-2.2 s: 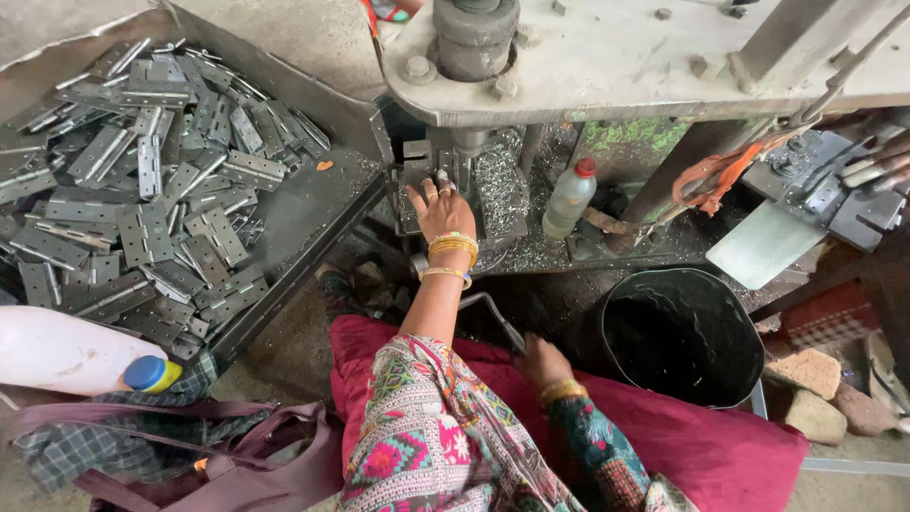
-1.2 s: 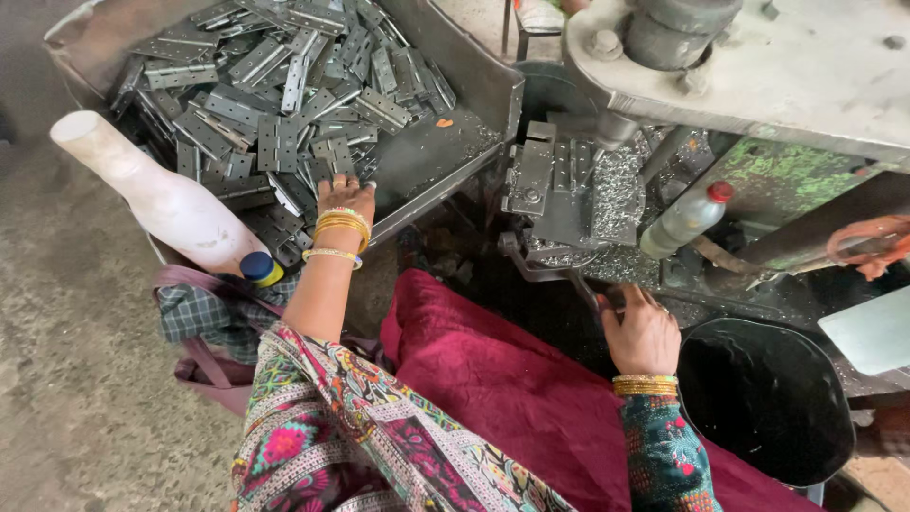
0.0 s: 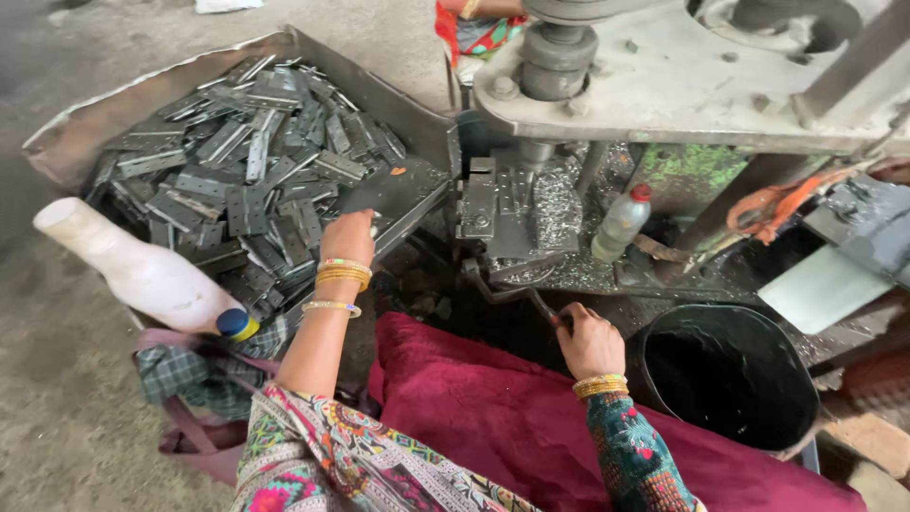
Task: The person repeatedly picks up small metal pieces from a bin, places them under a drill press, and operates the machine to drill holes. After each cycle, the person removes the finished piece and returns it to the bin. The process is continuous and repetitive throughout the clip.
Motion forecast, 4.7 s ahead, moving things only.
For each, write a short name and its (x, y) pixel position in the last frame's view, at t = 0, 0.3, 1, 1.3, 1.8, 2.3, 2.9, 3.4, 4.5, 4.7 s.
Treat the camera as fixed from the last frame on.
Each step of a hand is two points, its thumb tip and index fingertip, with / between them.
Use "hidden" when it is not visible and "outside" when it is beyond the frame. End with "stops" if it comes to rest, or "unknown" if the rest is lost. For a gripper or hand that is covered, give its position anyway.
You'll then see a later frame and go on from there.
bent metal drill press lever: (539, 302) (540, 302) (539, 305) (534, 314) (532, 322) (531, 326) (537, 318) (539, 291) (531, 302) (532, 320)
steel hinge: (361, 226) (509, 226) (503, 203) (499, 208) (496, 202) (500, 195) (507, 192) (515, 203) (503, 209) (503, 200)
left hand: (363, 227)/(370, 221) (510, 251)/(514, 238) (512, 236)/(502, 223) (507, 241)/(493, 230) (500, 226)/(493, 211) (498, 222)/(496, 209) (503, 225)/(504, 201) (519, 231)/(514, 215) (499, 231)/(495, 224) (506, 227)/(498, 218)
right hand: (557, 322)/(566, 316) (560, 323)/(571, 315) (542, 343)/(563, 340) (539, 343)/(557, 341) (538, 347)/(556, 337) (537, 355)/(556, 352) (543, 345)/(564, 334) (550, 295)/(564, 290) (544, 341)/(563, 335) (544, 358)/(559, 350)

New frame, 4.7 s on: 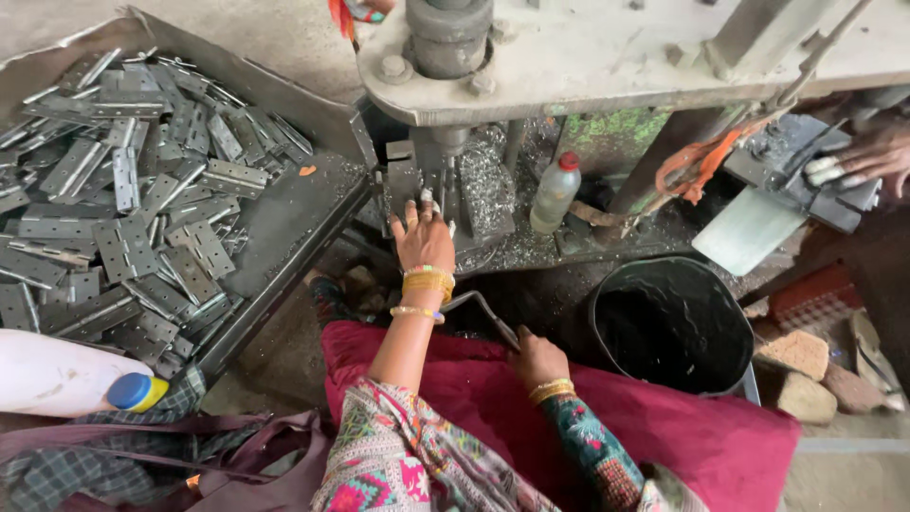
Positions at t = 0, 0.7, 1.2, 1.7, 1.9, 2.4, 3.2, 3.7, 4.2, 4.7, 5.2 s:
bent metal drill press lever: (489, 313) (487, 303) (492, 303) (492, 301) (497, 311) (472, 283) (463, 278) (479, 287) (490, 298) (493, 312) (490, 317)
steel hinge: (439, 193) (442, 199) (447, 192) (445, 178) (446, 172) hidden hidden hidden hidden hidden hidden
steel hinge: (235, 178) (235, 178) (235, 178) (235, 178) (235, 178) (235, 178) (229, 197) (420, 224) (441, 212) (441, 203) (435, 192)
left hand: (447, 222)/(437, 212) (438, 228)/(434, 216) (443, 224)/(441, 206) (443, 212)/(440, 203) (448, 204)/(446, 191) (310, 231)/(292, 213) (272, 215)/(260, 205) (437, 248)/(441, 225) (451, 233)/(440, 220) (445, 221)/(441, 206) (441, 217)/(438, 208)
right hand: (506, 351)/(520, 339) (499, 338)/(520, 327) (503, 335)/(526, 332) (500, 337)/(522, 327) (502, 346)/(520, 340) (497, 272)/(516, 261) (486, 259)/(508, 253) (494, 282)/(514, 276) (510, 325)/(526, 317) (502, 344)/(521, 338) (499, 350)/(518, 339)

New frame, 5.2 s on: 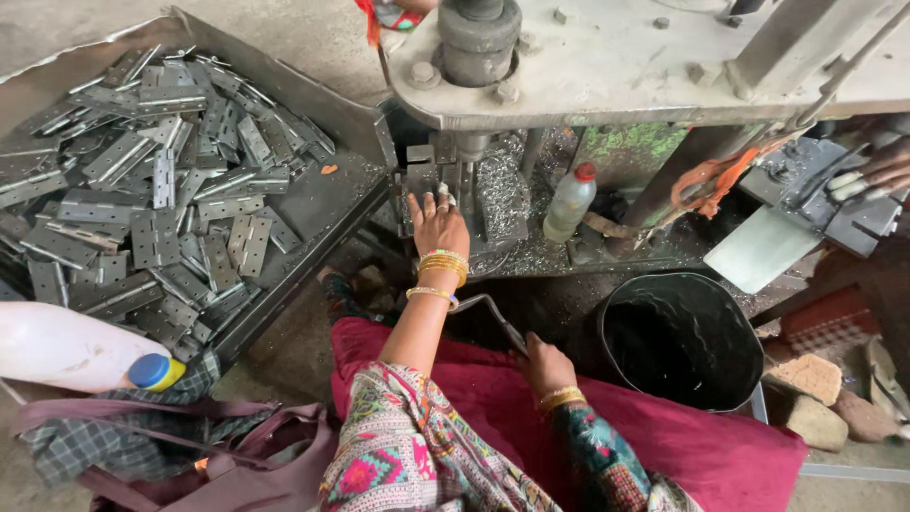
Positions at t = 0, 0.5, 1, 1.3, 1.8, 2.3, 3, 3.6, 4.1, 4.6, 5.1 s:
bent metal drill press lever: (499, 316) (496, 319) (492, 290) (495, 291) (491, 295) (491, 302) (499, 315) (492, 302) (495, 300) (471, 281) (491, 285)
steel hinge: (454, 188) (450, 180) (463, 245) (460, 192) (450, 210) (452, 214) (455, 198) (449, 182) hidden hidden hidden
steel hinge: (247, 243) (247, 243) (247, 243) (247, 243) (247, 243) (247, 243) (247, 243) (247, 243) (247, 243) (230, 229) (441, 226)
left hand: (454, 215)/(451, 206) (451, 204)/(450, 190) (463, 277)/(456, 254) (473, 226)/(470, 213) (453, 233)/(448, 229) (450, 242)/(446, 234) (453, 225)/(448, 215) (446, 218)/(444, 205) (422, 213)/(420, 196) (257, 237)/(253, 239) (443, 220)/(438, 204)
right hand: (507, 349)/(526, 339) (509, 351)/(528, 345) (505, 296)/(520, 292) (507, 299)/(522, 292) (504, 317)/(521, 302) (505, 332)/(525, 327) (502, 347)/(518, 343) (505, 337)/(528, 337) (519, 338)/(530, 314) (496, 287)/(516, 286) (508, 286)/(527, 283)

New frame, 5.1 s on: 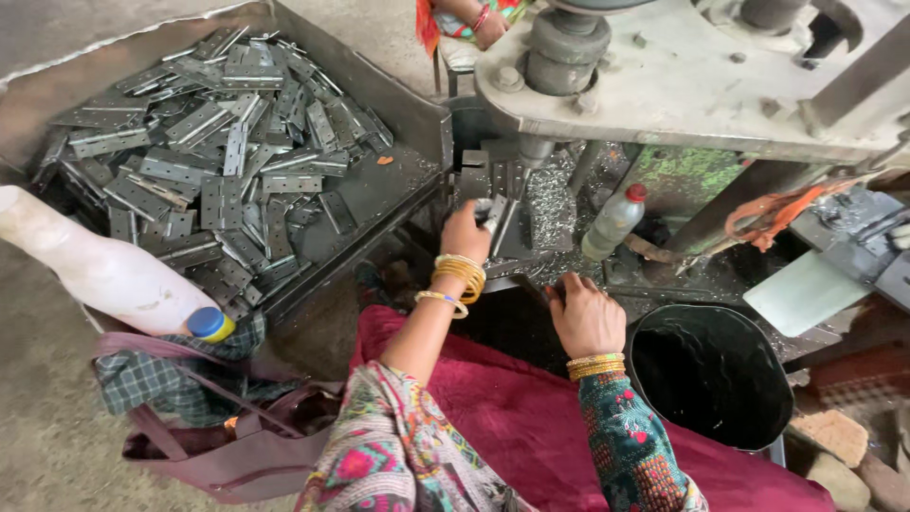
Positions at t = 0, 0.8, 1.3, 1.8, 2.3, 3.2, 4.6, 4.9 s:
bent metal drill press lever: (532, 286) (533, 291) (524, 302) (525, 302) (523, 315) (526, 289) (518, 306) (522, 322)
steel hinge: (493, 222) (512, 203) (513, 212) (515, 195) (513, 184) (521, 218) (508, 203) (507, 199)
left hand: (489, 218)/(486, 202) (503, 240)/(496, 239) (502, 241)/(493, 228) (493, 233)/(490, 227) (490, 218)/(487, 211) (504, 261)/(490, 234) (490, 230)/(485, 220) (485, 225)/(483, 216)
right hand: (549, 289)/(568, 288) (542, 311)/(560, 297) (536, 336)/(556, 337) (533, 339)/(551, 338) (529, 345)/(546, 338) (540, 299)/(556, 290) (533, 341)/(553, 339) (528, 356)/(540, 350)

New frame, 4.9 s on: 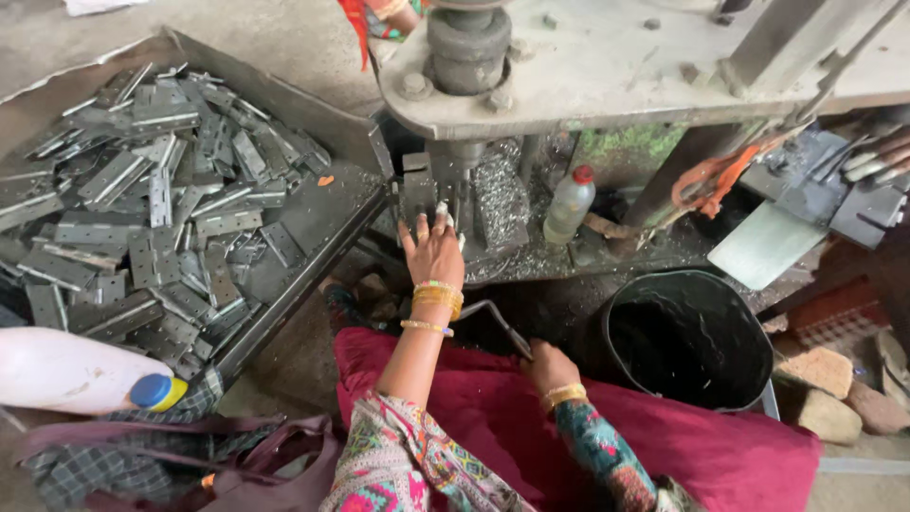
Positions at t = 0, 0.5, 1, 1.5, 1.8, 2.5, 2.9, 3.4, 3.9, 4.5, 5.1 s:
bent metal drill press lever: (502, 321) (502, 312) (508, 315) (480, 283) (481, 281) (487, 285) (499, 286) (492, 292) (496, 310) (499, 300) (492, 321)
steel hinge: (451, 208) (452, 189) (449, 178) hidden hidden hidden hidden hidden hidden hidden hidden
steel hinge: (283, 245) (283, 245) (283, 245) (255, 237) (270, 239) (284, 237) (432, 223) (452, 219) (451, 215) (453, 204) (436, 194)
left hand: (446, 231)/(443, 221) (451, 226)/(446, 212) (461, 218)/(459, 196) (286, 239)/(275, 241) (310, 251)/(289, 249) (306, 244)/(299, 234) (449, 231)/(448, 205) (469, 246)/(451, 225) (463, 241)/(448, 228) (452, 237)/(446, 225) (446, 226)/(438, 212)
right hand: (512, 355)/(524, 346) (511, 351)/(530, 346) (523, 351)/(536, 340) (500, 269)/(521, 264) (504, 269)/(524, 265) (509, 275)/(530, 272) (515, 275)/(535, 272) (509, 303)/(528, 291) (510, 339)/(531, 331) (510, 339)/(532, 337) (508, 356)/(522, 341)

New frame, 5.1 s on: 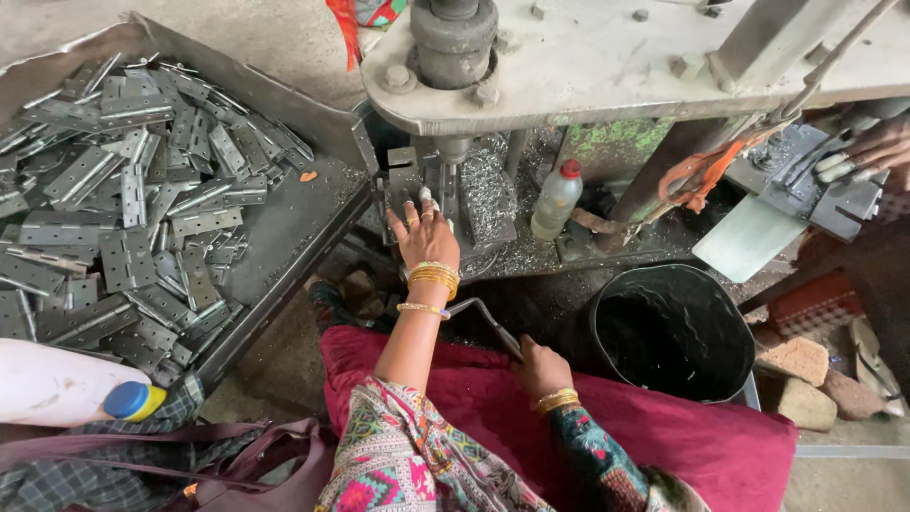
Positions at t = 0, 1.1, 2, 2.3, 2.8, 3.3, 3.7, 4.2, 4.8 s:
bent metal drill press lever: (491, 320) (490, 291) (492, 293) (492, 291) (492, 292) (491, 312) (497, 323) (492, 310) (491, 307)
steel hinge: (438, 192) (461, 250) (456, 208) (460, 220) (450, 212) (448, 217) (453, 212) (447, 201) (440, 196)
left hand: (445, 224)/(437, 210) (470, 273)/(456, 255) (458, 222)/(455, 204) (467, 250)/(457, 239) (457, 236)/(452, 240) (459, 243)/(443, 228) (449, 245)/(445, 226) (450, 233)/(442, 228) (438, 231)/(437, 218)
right hand: (507, 355)/(521, 340) (504, 297)/(520, 284) (508, 300)/(522, 289) (508, 301)/(521, 290) (504, 312)/(519, 292) (504, 344)/(522, 333) (512, 361)/(523, 340) (502, 338)/(522, 331) (505, 337)/(523, 332)

